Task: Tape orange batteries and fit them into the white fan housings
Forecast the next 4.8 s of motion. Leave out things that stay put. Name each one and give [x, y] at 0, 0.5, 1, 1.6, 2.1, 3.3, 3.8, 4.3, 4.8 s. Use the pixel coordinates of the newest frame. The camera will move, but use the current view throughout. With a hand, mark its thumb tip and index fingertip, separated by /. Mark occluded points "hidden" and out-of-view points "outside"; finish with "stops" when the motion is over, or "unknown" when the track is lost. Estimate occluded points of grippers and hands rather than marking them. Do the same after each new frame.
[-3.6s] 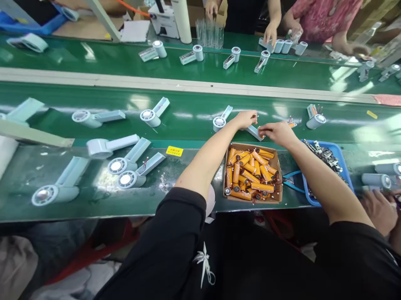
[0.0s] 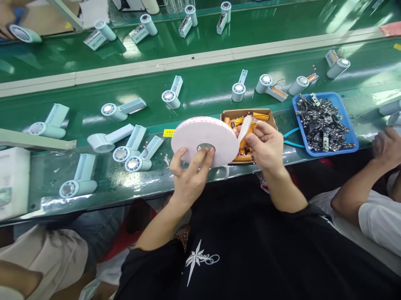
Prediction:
white tape roll: [205, 143] [198, 164] [208, 150] [208, 150] [208, 150] [183, 158] [164, 144] [191, 147] [203, 148]
pale fan housing: [239, 88] [239, 88] [239, 88] [248, 98] [248, 100] [276, 85] stops
orange battery: [248, 133] [241, 155] [269, 144] [309, 128] [253, 98] [275, 73] stops
left hand: [204, 160]/[217, 148] [209, 179]/[199, 158] [256, 175]/[257, 183] [241, 107]/[242, 104] [248, 94]/[250, 94] [191, 179]/[189, 165] [188, 160]/[173, 145] [202, 164]/[196, 150] [209, 166]/[205, 150]
right hand: [242, 135]/[239, 124] [235, 164]/[236, 149] [237, 176]/[233, 170] [305, 130]/[324, 119] [251, 100]/[249, 93] [241, 160]/[236, 158] [225, 195]/[226, 188] [255, 118]/[253, 114] [241, 146]/[238, 140]

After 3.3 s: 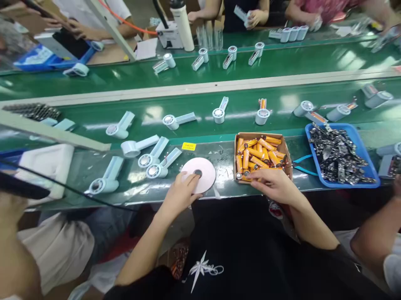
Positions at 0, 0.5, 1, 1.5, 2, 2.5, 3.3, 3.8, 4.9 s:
white tape roll: [198, 175] [186, 162] [208, 166] [217, 168] [222, 169] [223, 170] [203, 175] [219, 163] [219, 163]
pale fan housing: [220, 112] [220, 112] [220, 112] [220, 112] [220, 112] [220, 112] [220, 112] [264, 114] [276, 119]
orange battery: hidden hidden hidden [261, 169] [276, 177] [257, 175] [345, 149] [327, 153] [284, 116]
left hand: [200, 194]/[200, 180] [200, 175]/[189, 160] [212, 181]/[209, 167] [219, 183]/[217, 168] [218, 183]/[223, 172] [211, 182]/[225, 172] [207, 175]/[206, 167] [256, 125]/[255, 120] [269, 115]/[268, 115]
right hand: [251, 184]/[246, 180] [231, 216]/[233, 208] [267, 144]/[265, 139] [251, 169]/[249, 162] [263, 170]/[258, 148] [249, 174]/[242, 157] [328, 152]/[351, 136] [301, 163]/[306, 149] [274, 122]/[274, 116]

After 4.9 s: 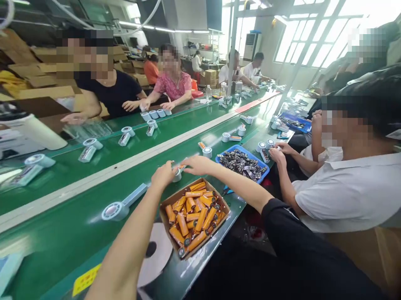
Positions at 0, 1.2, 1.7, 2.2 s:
white tape roll: [152, 252] [111, 284] [122, 282] [149, 260]
pale fan housing: [177, 172] [167, 186] stops
orange battery: [182, 167] [166, 178] stops
left hand: [183, 163]/[184, 162] outside/[121, 284] [149, 294]/[132, 281] [161, 284]/[157, 262]
right hand: [188, 167]/[185, 163] outside [179, 246]/[184, 240] [189, 200]/[184, 197]

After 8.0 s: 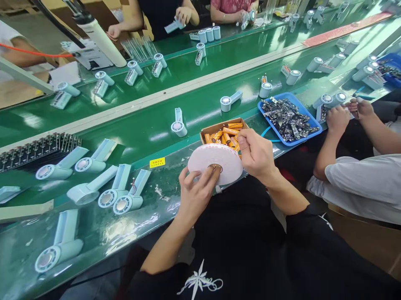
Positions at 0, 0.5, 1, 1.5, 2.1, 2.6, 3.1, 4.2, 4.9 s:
white tape roll: [215, 165] [215, 156] [213, 163] [218, 166] [202, 183] hidden hidden [171, 181] [179, 177]
pale fan housing: [229, 102] [229, 102] [229, 102] [229, 102] [229, 102] [264, 89] [250, 100] [241, 95] [237, 88]
orange battery: [237, 143] [258, 155] [245, 178] [256, 185] [342, 148] [313, 132] [319, 126] [243, 106] [244, 93]
left hand: [209, 176]/[220, 168] [205, 173]/[225, 165] [207, 181]/[223, 168] [217, 190]/[229, 173] [208, 204]/[210, 190] [246, 105]/[239, 102] [234, 113]/[231, 113] [247, 98]/[245, 96] [187, 190]/[182, 178]
right hand: [243, 137]/[237, 143] [242, 168]/[246, 165] [240, 172]/[238, 159] [247, 175]/[243, 154] [322, 143]/[328, 135] [289, 146]/[289, 138] [293, 147]/[290, 137] [241, 113]/[240, 109] [223, 154]/[219, 149]

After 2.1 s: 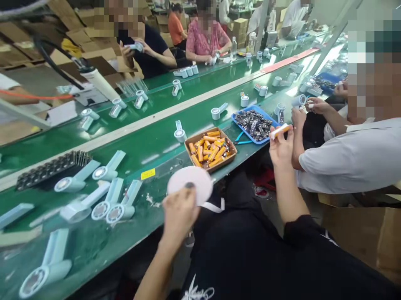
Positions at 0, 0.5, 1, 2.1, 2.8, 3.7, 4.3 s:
white tape roll: [190, 187] hidden hidden [160, 190] [167, 181] [180, 170] [189, 169]
pale fan housing: [218, 111] [224, 101] [217, 111] [211, 108] [201, 101] stops
orange battery: [281, 132] [257, 123] [258, 118] [216, 116] [206, 104] stops
orange battery: hidden hidden hidden hidden hidden [200, 142] [208, 139]
left hand: [195, 202]/[195, 188] [218, 115]/[213, 114] [211, 122]/[208, 124] [219, 110]/[218, 109] [174, 191]/[168, 180] [183, 184]/[181, 172] [187, 181]/[192, 167]
right hand: [271, 131]/[277, 127] [250, 139]/[253, 134] [253, 138]/[253, 133] [217, 122]/[217, 120] [200, 153]/[198, 150] [198, 143]/[200, 140] [208, 139]/[214, 135]

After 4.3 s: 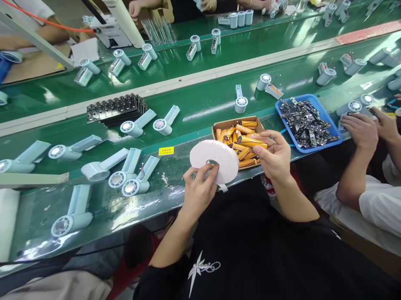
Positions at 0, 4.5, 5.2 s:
white tape roll: [214, 163] [185, 168] [216, 162]
orange battery: [254, 143] [270, 87] [270, 87]
left hand: [209, 177]/[219, 165] [197, 192]/[193, 174] [219, 177]/[221, 163]
right hand: [255, 146]/[260, 138] [232, 156]/[232, 153] [260, 141]/[263, 133]

